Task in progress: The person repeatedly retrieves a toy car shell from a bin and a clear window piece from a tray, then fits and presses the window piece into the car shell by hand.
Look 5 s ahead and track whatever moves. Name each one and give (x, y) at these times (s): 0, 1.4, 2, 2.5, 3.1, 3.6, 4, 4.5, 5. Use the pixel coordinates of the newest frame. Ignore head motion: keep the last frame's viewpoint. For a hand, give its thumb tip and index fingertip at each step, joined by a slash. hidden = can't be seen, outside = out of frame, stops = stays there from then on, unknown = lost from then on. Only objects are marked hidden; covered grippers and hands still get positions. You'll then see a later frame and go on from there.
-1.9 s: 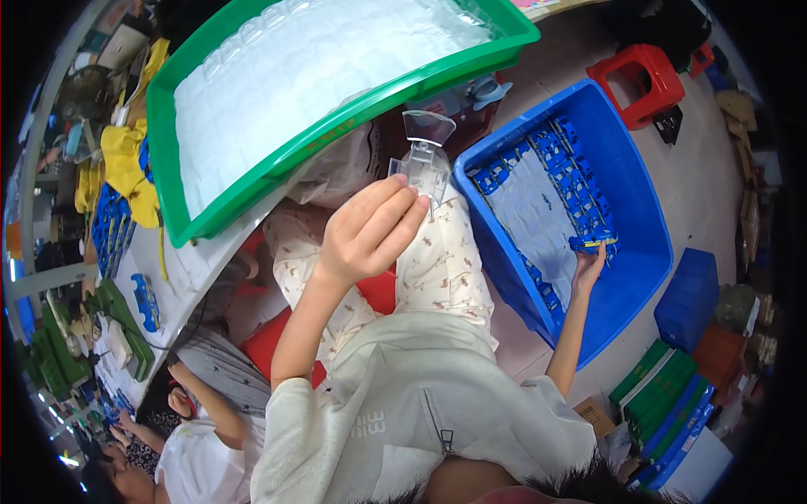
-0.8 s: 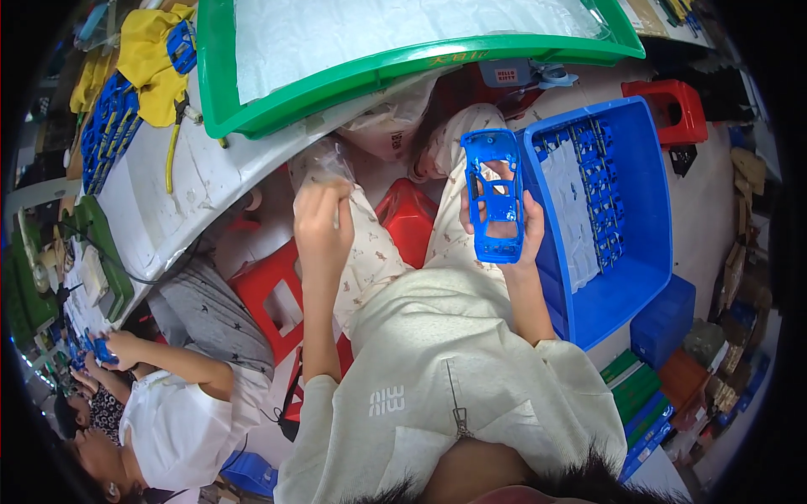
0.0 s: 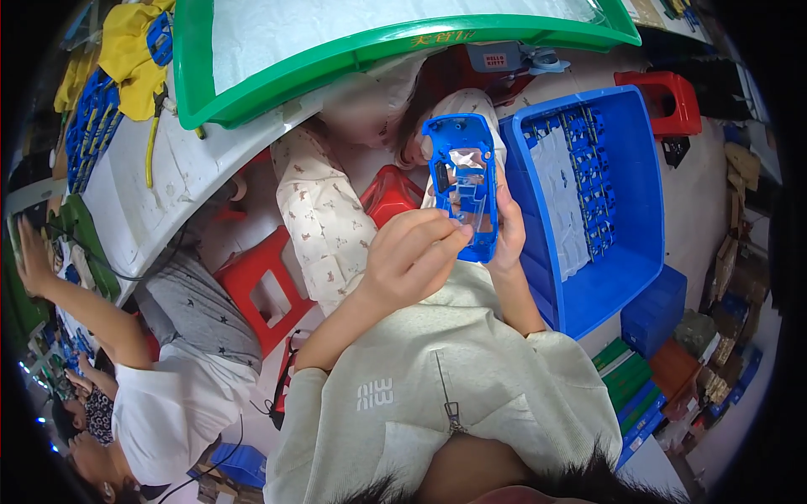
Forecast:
blue toy car shell: (463, 186) (417, 198) (409, 202) (412, 198) (435, 183) (437, 182) (439, 187) (439, 187) (431, 193)
clear plastic window piece: (465, 202) (414, 213) (398, 218) (413, 202) (295, 187) (278, 163) (347, 169) (436, 214) (435, 203)
left hand: (446, 236)/(461, 235) (401, 259)/(404, 242) (390, 264)/(398, 253) (400, 253)/(414, 243) (312, 251)/(309, 245) (305, 192)/(306, 183) (349, 210)/(353, 202) (408, 261)/(420, 257) (431, 248)/(444, 237)
right hand: (502, 185)/(466, 151) (447, 191)/(432, 163) (434, 196)/(418, 166) (447, 184)/(412, 162) (468, 169)/(422, 162) (470, 168)/(423, 162) (473, 170)/(431, 163) (478, 173)/(431, 161) (465, 185)/(429, 170)

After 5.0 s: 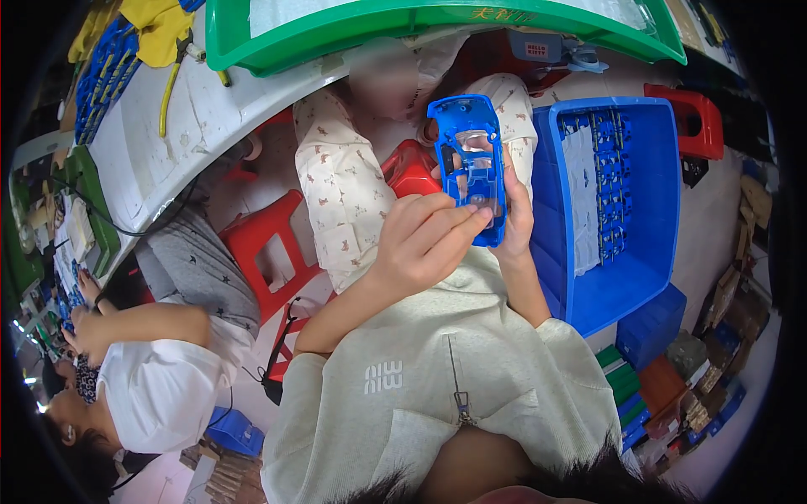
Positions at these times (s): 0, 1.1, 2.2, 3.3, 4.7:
blue toy car shell: (470, 170) (459, 171) (456, 172) (173, 187) (136, 169)
clear plastic window piece: (475, 180) (460, 163) (457, 164) hidden hidden
left hand: (464, 226)/(482, 216) (454, 155)/(441, 145) (449, 153)/(441, 149) (172, 167)/(164, 168) (618, 168)/(630, 154)
right hand: (507, 167)/(469, 146) (468, 161)/(466, 156) (462, 159)/(466, 158) (508, 195)/(507, 165) (613, 200)/(614, 201)

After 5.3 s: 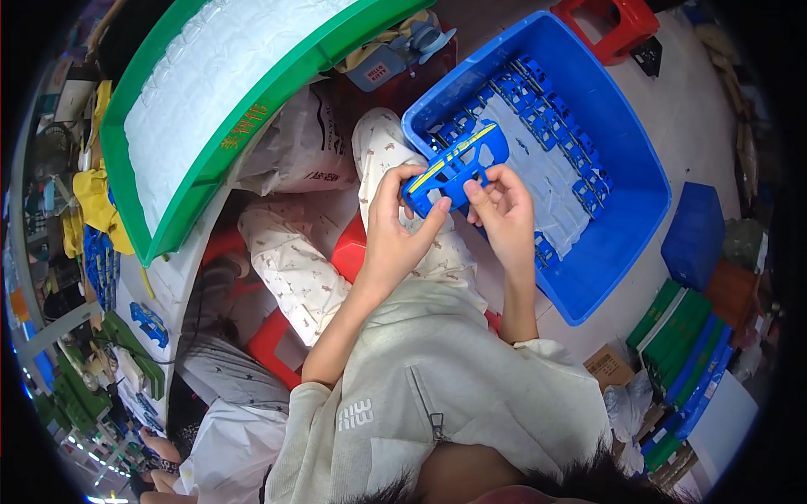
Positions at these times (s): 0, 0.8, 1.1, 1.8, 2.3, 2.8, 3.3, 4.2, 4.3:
blue toy car shell: (455, 168) (490, 216) (483, 215) (426, 236) (343, 283) (321, 276) (337, 258) (346, 261) (339, 265)
clear plastic window piece: hidden outside outside (221, 153) (292, 283) (213, 263) (228, 249) (267, 258) (267, 261)
left hand: (444, 203)/(428, 175) outside outside (208, 178)/(196, 163) (295, 292)/(276, 291) (225, 282)/(218, 281) (250, 267)/(241, 255) (250, 283)/(254, 268) (247, 285)/(254, 268)
right hand: (467, 184)/(478, 184) (528, 197)/(491, 218) (514, 192)/(485, 217) (455, 214)/(394, 199) (389, 268)/(303, 251) (324, 269)/(299, 239) (336, 231)/(319, 231) (360, 237)/(309, 224) (366, 241)/(302, 224)

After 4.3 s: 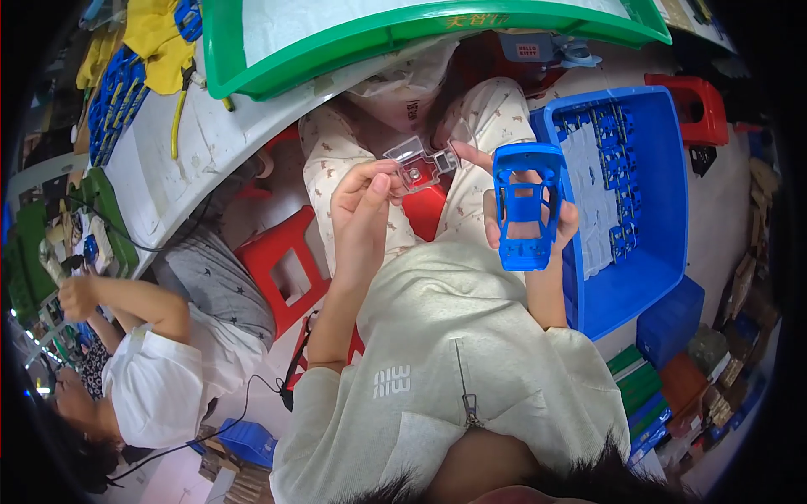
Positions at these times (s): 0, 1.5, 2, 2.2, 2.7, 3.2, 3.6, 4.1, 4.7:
blue toy car shell: (527, 207) (513, 218) (494, 185) (492, 184) (488, 187) (487, 186) (485, 192) (480, 192) (464, 187)
clear plastic window piece: (422, 163) (409, 146) (493, 197) (496, 190) (494, 202) (469, 206) (492, 213) (484, 194) (467, 183)
left hand: (377, 179)/(391, 163) (346, 170)/(357, 158) (469, 252)/(486, 234) (477, 246)/(499, 225) (469, 249)/(493, 232) (452, 251)/(472, 239) (462, 254)/(483, 243) (491, 251)/(490, 210) (461, 172)/(449, 172)
right hand: (575, 199)/(496, 145) (557, 211)/(484, 179) (526, 160)/(474, 147) (527, 162)/(473, 146) (520, 169)/(479, 148) (515, 170)/(482, 149) (515, 176)/(477, 153) (511, 176)/(473, 155) (473, 194)/(475, 166)

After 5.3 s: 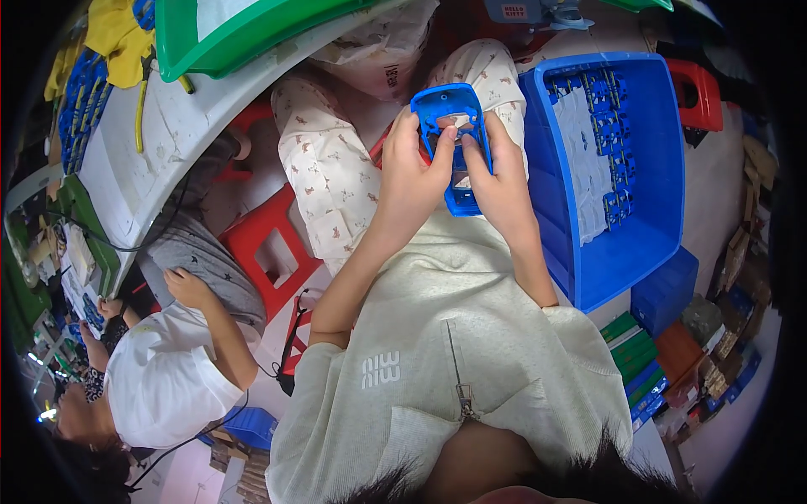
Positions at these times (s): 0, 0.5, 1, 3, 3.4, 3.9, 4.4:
blue toy car shell: (454, 149) (451, 147) (432, 139) hidden hidden hidden hidden
clear plastic window piece: (455, 142) (452, 140) (436, 139) hidden hidden hidden hidden
blue toy car shell: hidden hidden hidden (611, 158) (571, 126) (496, 127) (465, 130)
clear plastic window piece: hidden hidden hidden outside outside (311, 128) (439, 168)
left hand: (450, 129)/(441, 125) (451, 131)/(442, 129) (430, 118)/(422, 114) outside outside (314, 171)/(317, 158) (421, 209)/(424, 209)
right hand: (467, 138)/(469, 134) (461, 137)/(463, 131) (455, 154)/(451, 138) (632, 164)/(615, 156) (602, 136)/(569, 105) (533, 123)/(482, 89) (505, 126)/(464, 91)

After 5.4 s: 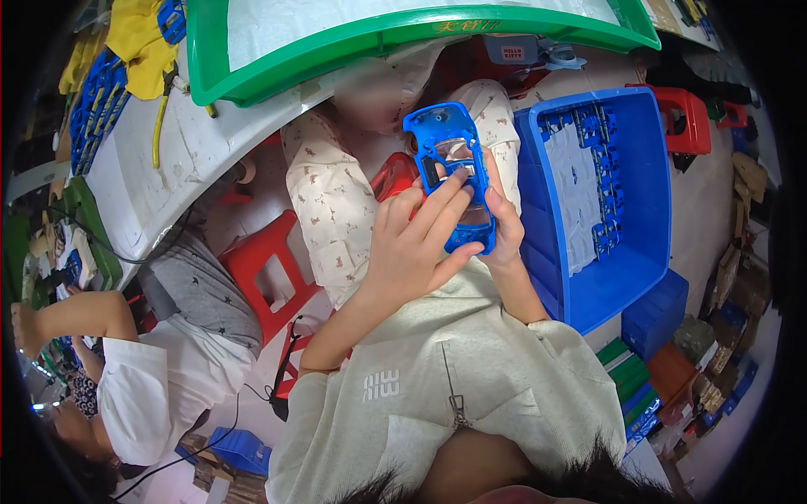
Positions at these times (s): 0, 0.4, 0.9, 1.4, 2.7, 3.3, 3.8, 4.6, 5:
blue toy car shell: (453, 176) (442, 195) (437, 179) (435, 179) (158, 220) (118, 106) (160, 138) hidden hidden
clear plastic window piece: (458, 179) (450, 196) (439, 176) (438, 174) hidden hidden hidden hidden hidden
blue toy car shell: hidden hidden hidden hidden hidden hidden (592, 239) (572, 208) (567, 192)
left hand: (459, 235)/(462, 202) (434, 172)/(401, 145) (431, 164)/(420, 162) (435, 163)/(428, 156) (154, 194)/(125, 195) (108, 138)/(86, 141) outside outside outside
right hand: (492, 187)/(462, 147) (487, 205)/(449, 156) (447, 173)/(448, 171) (446, 169)/(446, 170) (508, 169)/(499, 160) (589, 241)/(585, 245) (594, 241)/(586, 245) (596, 214)/(573, 209) (591, 200)/(566, 182)

